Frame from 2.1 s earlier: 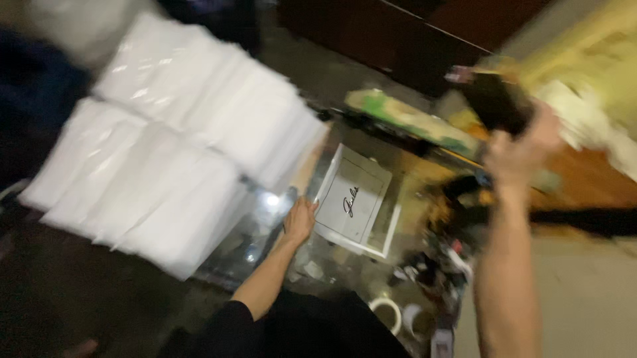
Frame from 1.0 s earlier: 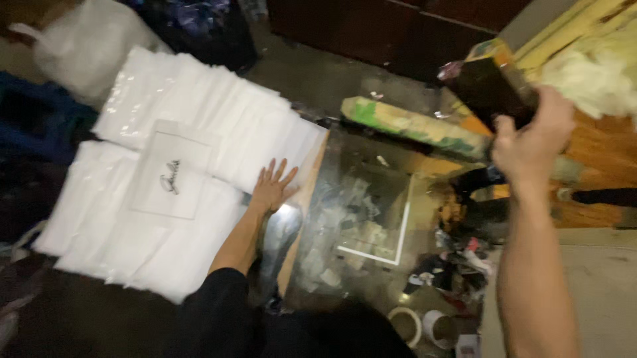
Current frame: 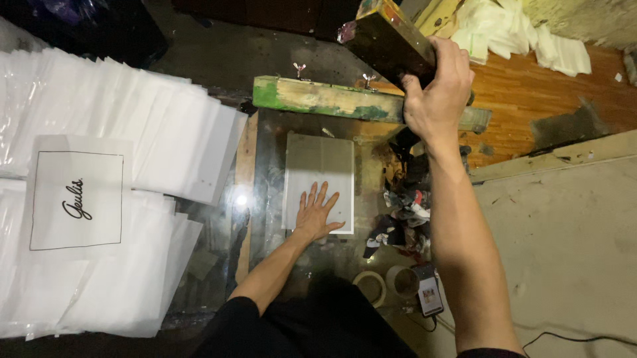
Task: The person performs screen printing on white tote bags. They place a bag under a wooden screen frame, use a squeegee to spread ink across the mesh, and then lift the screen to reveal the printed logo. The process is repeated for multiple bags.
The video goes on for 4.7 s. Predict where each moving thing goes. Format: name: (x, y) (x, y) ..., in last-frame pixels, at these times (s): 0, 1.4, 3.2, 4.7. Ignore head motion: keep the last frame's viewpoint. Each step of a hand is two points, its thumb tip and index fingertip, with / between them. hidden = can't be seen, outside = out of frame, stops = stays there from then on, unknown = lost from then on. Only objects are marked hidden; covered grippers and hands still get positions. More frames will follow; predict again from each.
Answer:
wooden screen printing frame: (366, 105) (313, 171) (357, 86) (375, 110)
wooden squeegee: (393, 48) (324, 224) (385, 14) (392, 53)
translucent white bag: (320, 184) hidden outside (73, 225)
left hand: (343, 224)/(336, 193) (273, 252)/(255, 255) (33, 266)/(8, 273) (345, 210)/(333, 190)
right hand: (407, 79)/(424, 45) (324, 234)/(324, 214) (413, 74)/(412, 68) (404, 84)/(420, 40)

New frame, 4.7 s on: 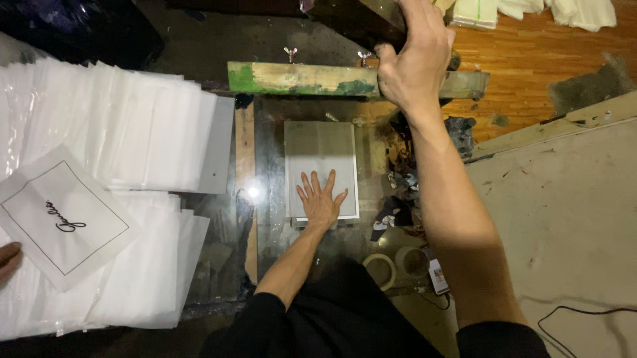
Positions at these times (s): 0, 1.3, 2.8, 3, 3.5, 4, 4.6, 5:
wooden screen printing frame: (353, 83) (308, 168) (325, 138) (327, 112) (340, 88) (349, 70) (344, 80) (342, 80)
wooden squeegee: (363, 20) (325, 124) (360, 129) (369, 61) (384, 27) (395, 1) (364, 22) (374, 25)
translucent white bag: (320, 169) hidden (310, 193) (318, 170) (80, 219) (50, 229) stops
translucent white bag: hidden hidden hidden hidden hidden (237, 240) (320, 163) (321, 165)
left hand: (345, 191)/(332, 172) (284, 242)/(264, 247) (280, 192)/(267, 181) (288, 190)/(282, 195) (48, 259)/(54, 268) (260, 252)/(262, 234) (349, 169)/(336, 148) (345, 171)/(335, 154)
right hand: (380, 52)/(391, 2) (333, 142)/(328, 114) (379, 155)/(386, 127) (391, 95)/(396, 55) unknown

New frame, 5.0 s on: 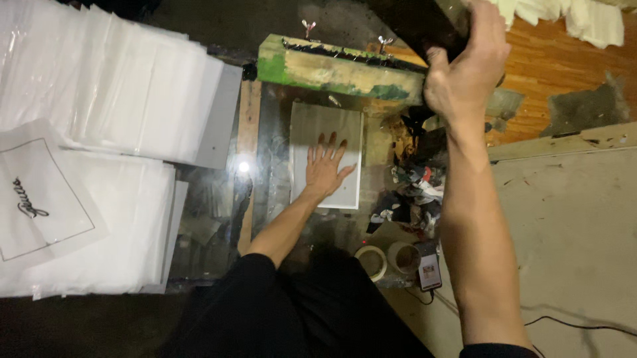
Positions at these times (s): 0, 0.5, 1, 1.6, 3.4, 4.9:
wooden screen printing frame: (376, 78) (388, 77) (387, 70) (392, 63) hidden (321, 144)
wooden squeegee: (423, 22) (438, 43) (435, 31) (432, 19) hidden (331, 85)
translucent white bag: (326, 155) (329, 155) (328, 148) (314, 136) (322, 156) hidden
left hand: (351, 164)/(342, 145) (299, 178)/(298, 163) (297, 161)/(288, 160) (295, 165)/(277, 167) (319, 178)/(302, 143) (279, 224)/(264, 221)
right hand: (431, 56)/(459, 7) (438, 41)/(461, 24) (438, 29)/(466, 12) (432, 20)/(462, 3) unknown

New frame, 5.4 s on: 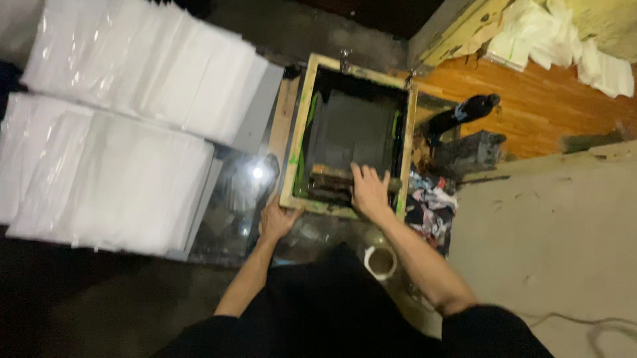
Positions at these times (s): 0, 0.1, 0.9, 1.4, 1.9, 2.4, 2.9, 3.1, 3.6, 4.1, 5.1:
wooden screen printing frame: (352, 141) (351, 140) (352, 140) (389, 107) (423, 65) (435, 66) (433, 62) (426, 64) (419, 69) (353, 139) (349, 127)
wooden squeegee: (352, 182) (353, 182) (364, 95) (416, 106) (461, 8) (467, 0) (463, 3) (455, 10) (448, 25) (370, 94) (355, 135)
translucent white bag: hidden hidden hidden (352, 161) (261, 149) (143, 135) (143, 135) (143, 135) (143, 135) (143, 135) hidden
left hand: (304, 207)/(286, 206) (305, 208)/(285, 207) (298, 210)/(284, 194) (318, 152)/(314, 135) (218, 175)/(218, 178) (227, 130)/(213, 100) (366, 177)/(357, 157) (370, 182)/(367, 158) (370, 180)/(366, 158) (312, 207)/(294, 200) (304, 204)/(281, 200)
right hand: (356, 195)/(354, 168) (356, 189)/(355, 167) (366, 111)/(370, 92) (432, 137)/(441, 111) (472, 45)/(493, 13) (477, 38)/(503, 0) (469, 39)/(494, 5) (464, 45)/(489, 10) (461, 58)/(483, 24) (370, 107)/(373, 89) (360, 145)/(356, 126)

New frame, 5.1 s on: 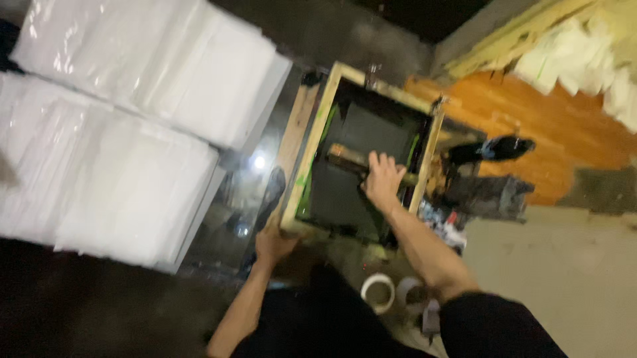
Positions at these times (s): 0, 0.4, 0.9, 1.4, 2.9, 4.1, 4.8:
wooden screen printing frame: (364, 159) (368, 175) (419, 132) (433, 95) (439, 97) (477, 129) (463, 140)
wooden squeegee: (368, 167) (369, 197) (489, 121) (497, 54) (498, 48) (512, 83) (504, 109)
translucent white bag: hidden hidden (354, 199) (354, 199) (126, 102) (123, 94) (123, 94)
fanned stack of white bags: (105, 174) (105, 174) (99, 191) (130, 200) (142, 199) stops
left hand: (305, 235)/(282, 226) (318, 241)/(291, 232) (149, 162)/(138, 150) (229, 202)/(208, 183) (171, 151)/(143, 126) (372, 205)/(375, 179) (351, 208)/(345, 177)
right hand: (372, 178)/(371, 157) (371, 205)/(376, 185) (497, 154)/(504, 169) (504, 102)/(508, 102) (505, 99)/(510, 79) (516, 108)/(559, 72) (501, 119)/(543, 97)

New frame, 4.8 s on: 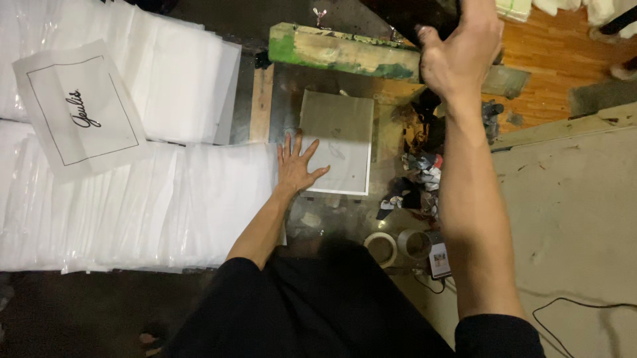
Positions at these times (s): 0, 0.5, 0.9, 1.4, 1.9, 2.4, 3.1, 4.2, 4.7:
wooden screen printing frame: (390, 60) (386, 58) (357, 102) (333, 133) (334, 137) (335, 128) (346, 121) (402, 46) (405, 35)
wooden squeegee: (418, 16) (410, 14) (369, 112) (344, 62) (339, 178) (336, 180) (364, 148) outside outside
translucent white bag: (336, 142) (337, 140) (336, 175) hidden hidden hidden hidden (254, 146) (117, 155)
left hand: (329, 168)/(318, 141) (329, 164)/(317, 139) (313, 178)/(280, 152) (264, 194)/(273, 199) (268, 194)/(279, 201) (269, 195)/(278, 205) (280, 177)/(283, 187) (217, 161)/(215, 164) (256, 217)/(251, 193)
right hand: (420, 27)/outside (420, 32)/outside (392, 135)/(399, 116) (348, 76)/(342, 57) (337, 197)/(336, 161) (338, 193)/(337, 175) (375, 165)/(374, 141) (442, 13)/outside outside

